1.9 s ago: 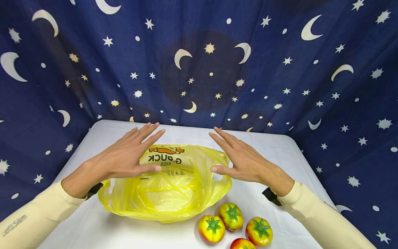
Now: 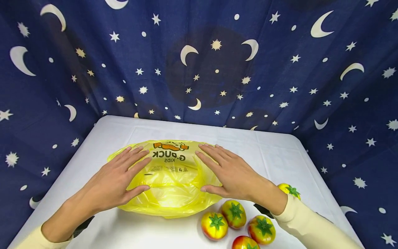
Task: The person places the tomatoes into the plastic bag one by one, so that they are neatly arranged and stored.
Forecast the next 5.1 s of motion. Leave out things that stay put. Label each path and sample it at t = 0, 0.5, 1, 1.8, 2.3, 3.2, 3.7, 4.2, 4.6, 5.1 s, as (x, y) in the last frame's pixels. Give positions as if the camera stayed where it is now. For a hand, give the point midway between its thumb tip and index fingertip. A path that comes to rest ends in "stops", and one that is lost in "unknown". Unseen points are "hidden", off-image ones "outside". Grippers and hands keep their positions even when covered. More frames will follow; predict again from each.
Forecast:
yellow plastic bag: (170, 180) (171, 179) (173, 178) (174, 177) (173, 176) (176, 175) stops
left hand: (156, 172) (157, 177) (153, 178) (154, 176) (155, 175) (160, 167) (141, 150) (132, 150) (133, 151) (133, 154)
right hand: (205, 171) (200, 173) (208, 172) (212, 169) (212, 170) (210, 166) (231, 160) (270, 163) (286, 177) (287, 190)

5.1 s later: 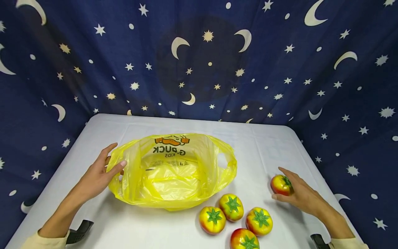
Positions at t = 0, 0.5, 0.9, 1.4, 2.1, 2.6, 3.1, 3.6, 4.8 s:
red-yellow tomato: (282, 185) (282, 186) (280, 184) (280, 183) (273, 169) (264, 156) (237, 139) (192, 131) (144, 172)
right hand: (282, 183) (282, 185) (281, 182) (282, 179) (279, 160) (266, 148) (239, 135) (195, 131) (147, 177)

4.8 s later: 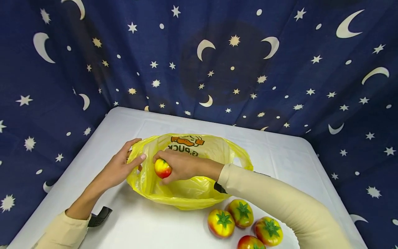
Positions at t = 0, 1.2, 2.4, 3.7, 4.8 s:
red-yellow tomato: (164, 168) (164, 182) (172, 183) stops
right hand: (164, 174) (166, 188) (187, 162) (276, 218) (268, 225)

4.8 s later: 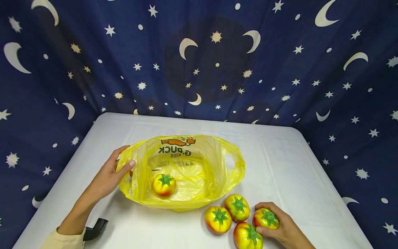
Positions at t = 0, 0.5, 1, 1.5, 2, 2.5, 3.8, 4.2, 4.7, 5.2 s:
red-yellow tomato: (266, 220) (272, 216) (272, 199) (261, 165) (212, 147) (172, 147) (157, 164) (157, 165) (157, 164) (160, 164)
right hand: (262, 217) (267, 213) (269, 196) (257, 166) (208, 153) (169, 152) (156, 166) stops

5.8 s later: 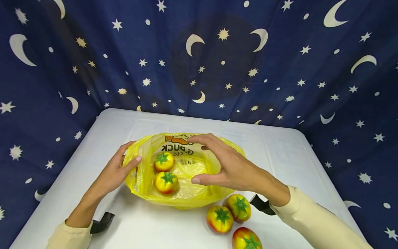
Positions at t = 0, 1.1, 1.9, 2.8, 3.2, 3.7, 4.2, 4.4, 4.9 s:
red-yellow tomato: (238, 208) (238, 208) (239, 207) (243, 206) (257, 194) (269, 164) (225, 143) (205, 139) (175, 142)
right hand: (197, 160) (251, 197) (241, 206) (242, 205) (257, 192) (268, 163) (225, 145) (205, 142) (175, 146)

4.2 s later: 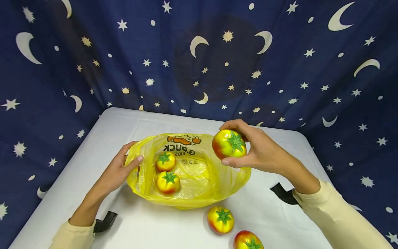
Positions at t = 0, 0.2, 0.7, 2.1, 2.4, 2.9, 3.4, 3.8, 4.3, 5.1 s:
red-yellow tomato: (229, 145) (209, 141) (179, 143) (179, 155) (180, 157) (181, 159) stops
right hand: (228, 147) (208, 143) (178, 147) (179, 156) (181, 160) (181, 161) (180, 161) (180, 158) (177, 158) (233, 165)

